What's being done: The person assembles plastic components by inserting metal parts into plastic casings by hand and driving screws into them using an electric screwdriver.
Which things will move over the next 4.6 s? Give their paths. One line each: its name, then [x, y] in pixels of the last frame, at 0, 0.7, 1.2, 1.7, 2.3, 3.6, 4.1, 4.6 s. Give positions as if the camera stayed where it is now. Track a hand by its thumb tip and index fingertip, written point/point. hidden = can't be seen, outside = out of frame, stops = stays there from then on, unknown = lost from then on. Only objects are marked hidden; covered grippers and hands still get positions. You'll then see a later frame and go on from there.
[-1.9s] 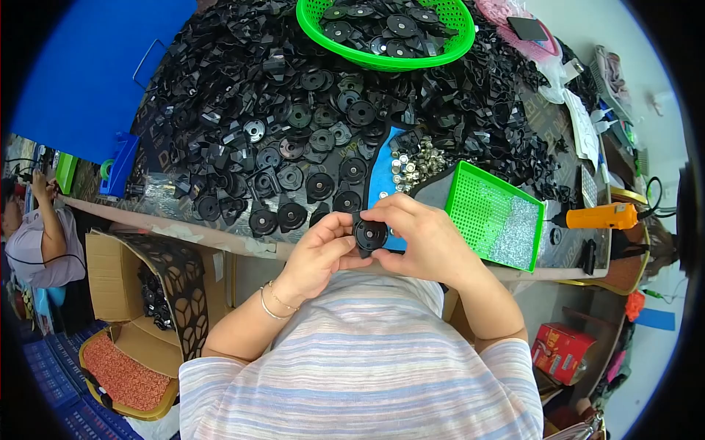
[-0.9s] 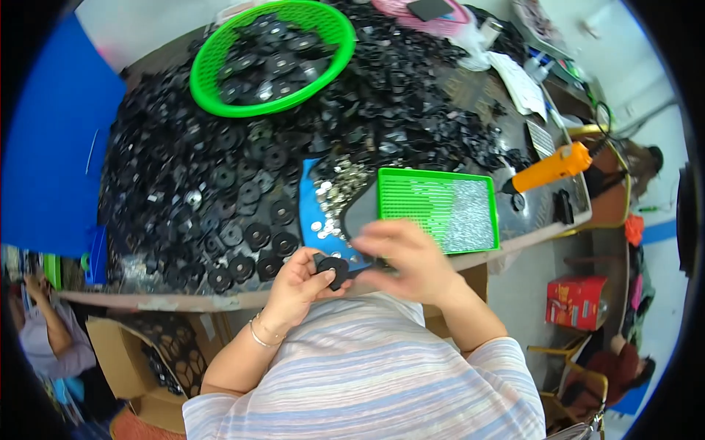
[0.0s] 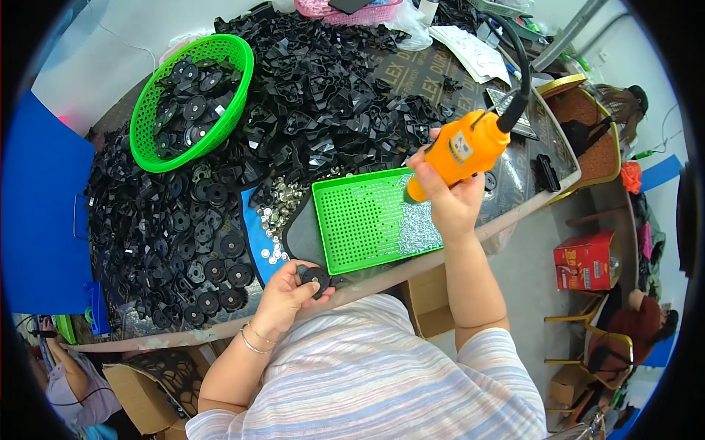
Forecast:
orange electric screwdriver: [459, 152] [446, 168] [451, 204] [355, 264] [418, 211] [359, 277] [329, 278] [314, 271]
right hand: [417, 170]/[439, 132] [409, 162]/[423, 152] [430, 200]/[438, 177] [324, 266]/[334, 244] [374, 228]/[385, 194] [332, 282]/[342, 249] [306, 286]/[314, 257] [293, 304]/[288, 272]

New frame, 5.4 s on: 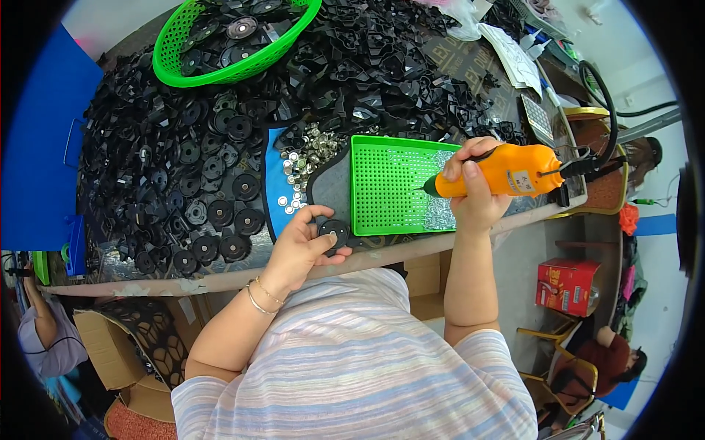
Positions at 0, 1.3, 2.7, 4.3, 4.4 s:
orange electric screwdriver: [501, 173] [437, 240] [489, 196] [498, 168] [498, 168]
round black plastic casing: [334, 234] [336, 232] [293, 137] [239, 30] [239, 30]
round black plastic casing: [246, 187] [246, 187] hidden [333, 239] [333, 239]
left hand: [335, 237]/[334, 214] [344, 252]/[342, 210] [304, 165]/[283, 106] [337, 243]/[338, 226] [337, 242]/[337, 226]
right hand: [460, 164]/[476, 152] [365, 258]/[380, 224] [487, 201]/[481, 165] [462, 154]/[479, 145] [461, 153]/[479, 145]

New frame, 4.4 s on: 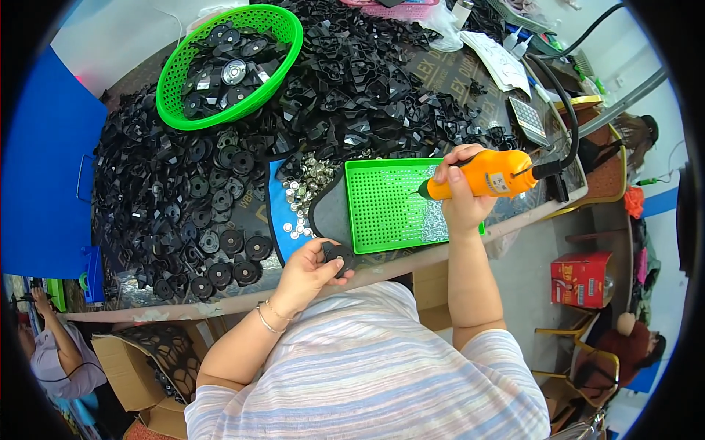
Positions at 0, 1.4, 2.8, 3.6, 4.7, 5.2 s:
orange electric screwdriver: [483, 177] [425, 243] [491, 231] [390, 230] [473, 224] [441, 258]
left hand: [341, 261]/[341, 246] [341, 253]/[342, 248] [341, 256]/[343, 248] [341, 255]/[344, 248] [346, 278]/[347, 241] [352, 276]/[349, 241]
right hand: [447, 168]/[462, 157] [363, 265]/[372, 236] [460, 236]/[466, 210] [336, 261]/[340, 233] [428, 233]/[439, 215] [386, 284]/[394, 249]

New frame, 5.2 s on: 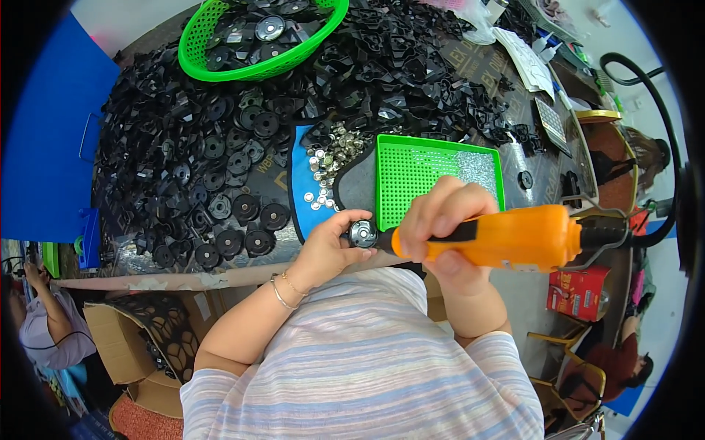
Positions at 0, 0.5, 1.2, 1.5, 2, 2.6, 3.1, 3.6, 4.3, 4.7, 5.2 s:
orange electric screwdriver: [490, 239] [453, 235] [515, 212] [540, 209] [522, 188] [524, 189] [504, 247] [484, 250] [522, 233] [512, 213] [505, 218]
round black plastic casing: [274, 217] [274, 217] [274, 217] [274, 217] [324, 224] [356, 242] stops
left hand: [369, 255]/[368, 219] [366, 254]/[367, 217] [284, 111]/[224, 28] [274, 217]/[255, 200] [330, 226]/[319, 216] [358, 243]/[357, 228] [361, 240]/[362, 230] stops
right hand: [431, 261]/[440, 225] [382, 264]/[391, 234] [526, 229]/[520, 191] [539, 214]/[539, 183] [489, 177]/[506, 165] [492, 176]/[507, 168] [462, 256]/[473, 222] [432, 263]/[443, 228] [498, 261]/[495, 220] [476, 215]/[487, 193] [469, 222]/[479, 200]

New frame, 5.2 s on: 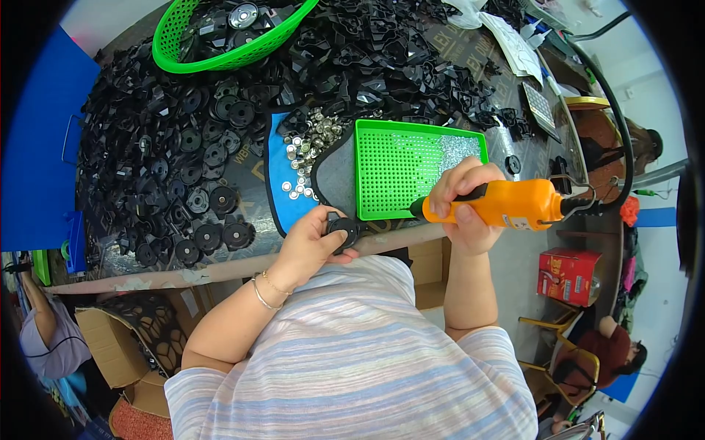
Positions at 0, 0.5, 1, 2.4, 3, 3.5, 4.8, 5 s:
orange electric screwdriver: [493, 205] [494, 237] [446, 234] [524, 196] [439, 250] [476, 273] [515, 184] [506, 174]
round black plastic casing: [342, 232] [343, 232] [345, 231] [343, 232] [347, 231] [346, 230] [242, 27] [242, 27]
round black plastic casing: [222, 199] [222, 199] [222, 199] [222, 199] [222, 199] [222, 199] [284, 198] [335, 227]
left hand: [345, 234]/[346, 222] [347, 234]/[348, 221] [347, 232]/[348, 220] [342, 231]/[345, 220] [347, 229]/[348, 220] [351, 230]/[353, 221] [289, 203]/[282, 181] [335, 225]/[339, 210]
right hand: [455, 209]/[465, 186] [468, 257]/[471, 216] [378, 257]/[389, 221] [505, 197]/[508, 171] [369, 278]/[381, 243] [433, 321]/[423, 278] [485, 172]/[499, 157] [471, 162]/[486, 150]

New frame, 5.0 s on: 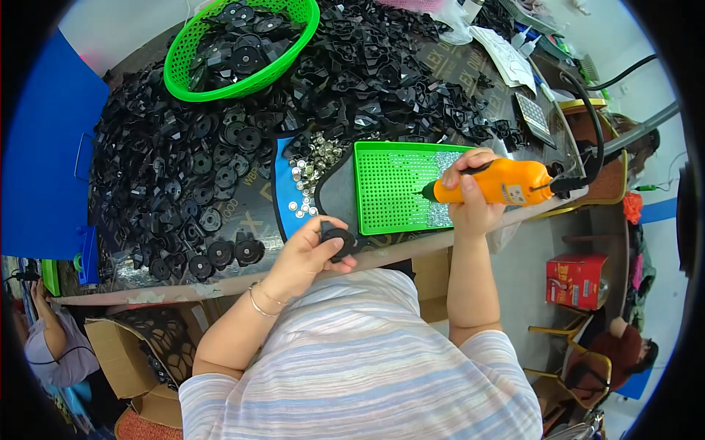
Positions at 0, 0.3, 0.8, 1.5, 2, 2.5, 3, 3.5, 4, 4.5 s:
orange electric screwdriver: [495, 184] [493, 182] [508, 203] [450, 233] [500, 189] [496, 185] [507, 207] [439, 234] [487, 215] [495, 183]
left hand: [338, 241]/[342, 226] [348, 243]/[351, 231] [349, 240]/[351, 229] [352, 241]/[353, 232] [353, 243]/[355, 233] unknown
right hand: [460, 175]/[474, 163] [458, 174]/[472, 162] [486, 200]/[490, 181] [389, 254]/[396, 226] [463, 186]/[475, 168] [460, 181]/[471, 166] [498, 213]/[495, 184] [383, 248]/[392, 222] [462, 238]/[462, 199] [462, 179]/[473, 163]

